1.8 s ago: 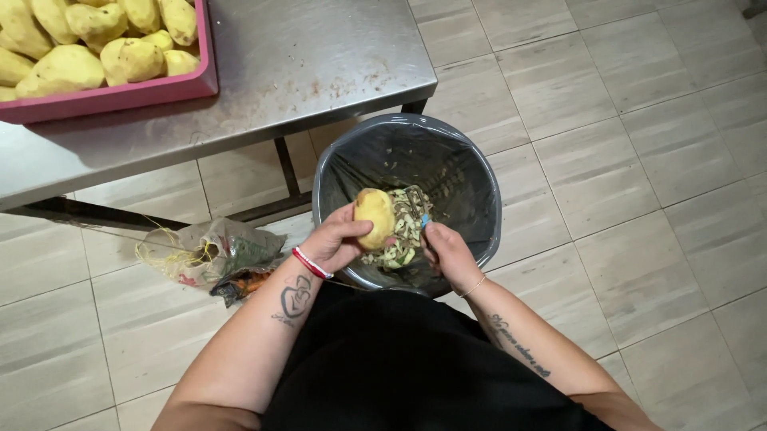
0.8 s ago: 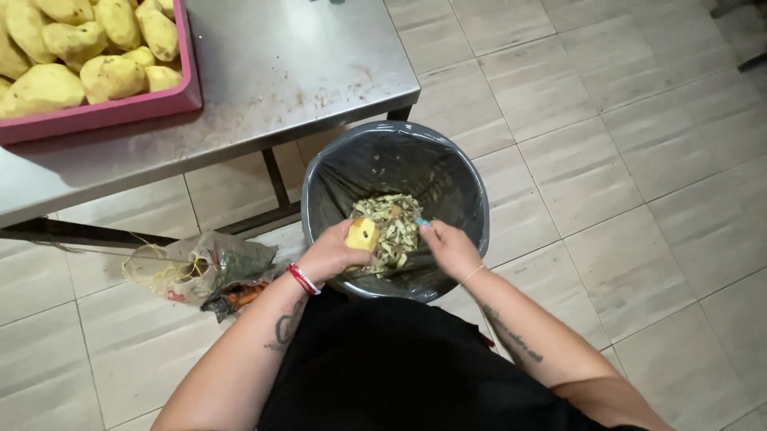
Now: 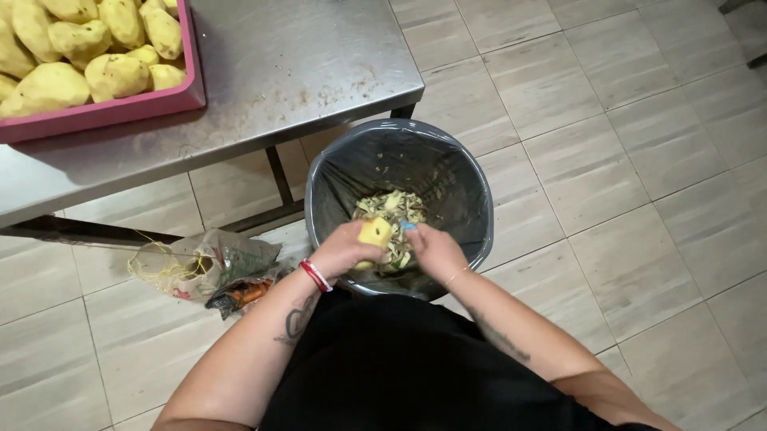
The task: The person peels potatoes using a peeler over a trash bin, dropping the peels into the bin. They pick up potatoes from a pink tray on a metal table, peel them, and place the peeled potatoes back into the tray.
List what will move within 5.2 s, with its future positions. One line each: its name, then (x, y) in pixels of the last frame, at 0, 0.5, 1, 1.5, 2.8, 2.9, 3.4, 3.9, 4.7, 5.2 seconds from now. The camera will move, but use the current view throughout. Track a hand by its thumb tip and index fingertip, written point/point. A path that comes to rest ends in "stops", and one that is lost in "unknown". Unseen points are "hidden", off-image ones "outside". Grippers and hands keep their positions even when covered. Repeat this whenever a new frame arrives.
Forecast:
peeled yellow potato: (373, 238) (372, 232) (360, 230) (355, 219) (367, 227) (363, 222) (363, 217) stops
blue-handled peeler: (406, 225) (396, 234) (385, 226) (412, 215) (422, 219) (413, 221) (411, 226) (410, 222) (392, 222) (392, 223)
left hand: (390, 262)/(382, 238) (393, 253)/(376, 229) (380, 251)/(362, 234) (373, 243)/(351, 206) (376, 252)/(368, 214) (372, 246)/(363, 208) (365, 237)/(360, 205) (368, 234)/(360, 198) (372, 235)/(360, 201) (367, 239)/(355, 208)
right hand: (407, 232)/(411, 243) (401, 243)/(409, 246) (390, 234)/(400, 238) (420, 226)/(417, 228) (432, 231)/(434, 234) (423, 235)/(419, 233) (420, 237)/(414, 235) (416, 236)/(410, 230) (401, 236)/(396, 239) (399, 234)/(400, 243)

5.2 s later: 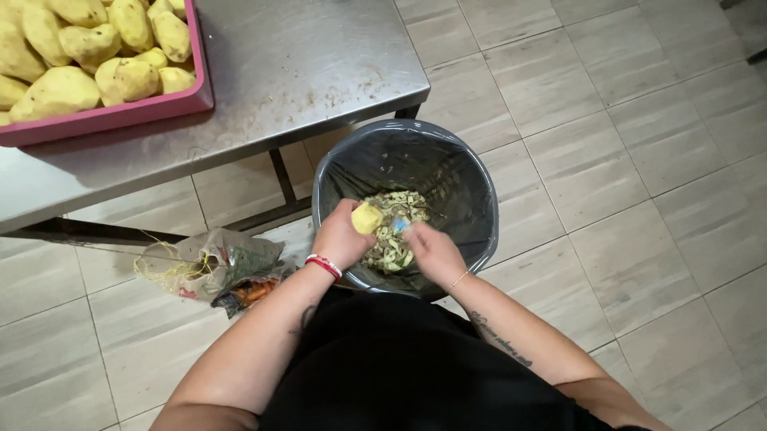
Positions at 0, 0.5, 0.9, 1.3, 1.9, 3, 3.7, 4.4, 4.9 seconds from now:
peeled yellow potato: (366, 219) (368, 227) (369, 227) (373, 241) (371, 240) (296, 182) (123, 33) (176, 36) (175, 45)
blue-handled peeler: (399, 224) (401, 229) (401, 233) (420, 220) (430, 213) (399, 236) (378, 230) (331, 170) (216, 145)
left hand: (375, 241)/(363, 210) (381, 249)/(364, 220) (387, 243)/(369, 221) (389, 254)/(378, 235) (387, 256)/(379, 228) (298, 198)/(284, 159) (107, 53)/outside (205, 84)/(155, 25) (240, 164)/(243, 159)
right hand: (406, 235)/(407, 244) (408, 239)/(421, 242) (406, 244)/(421, 246) (427, 232)/(437, 234) (435, 225)/(447, 231) (400, 246)/(409, 253) (376, 232)/(386, 236) (335, 181)/(337, 177) (234, 175)/(231, 149)

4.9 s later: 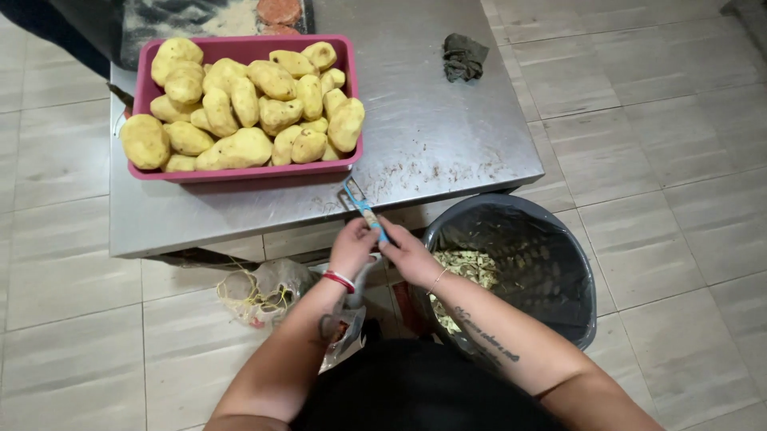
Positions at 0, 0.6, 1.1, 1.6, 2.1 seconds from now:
blue-handled peeler: (366, 212) (260, 208) (266, 196) (275, 200) (281, 197)
left hand: (379, 229)/(376, 223) (245, 226)/(246, 219) (257, 212)/(250, 202) (269, 213)/(252, 194) (287, 210)/(260, 187)
right hand: (380, 242)/(377, 217) (409, 281)/(400, 277) (417, 282)/(405, 284) (434, 284)/(422, 284) (452, 285)/(443, 281)

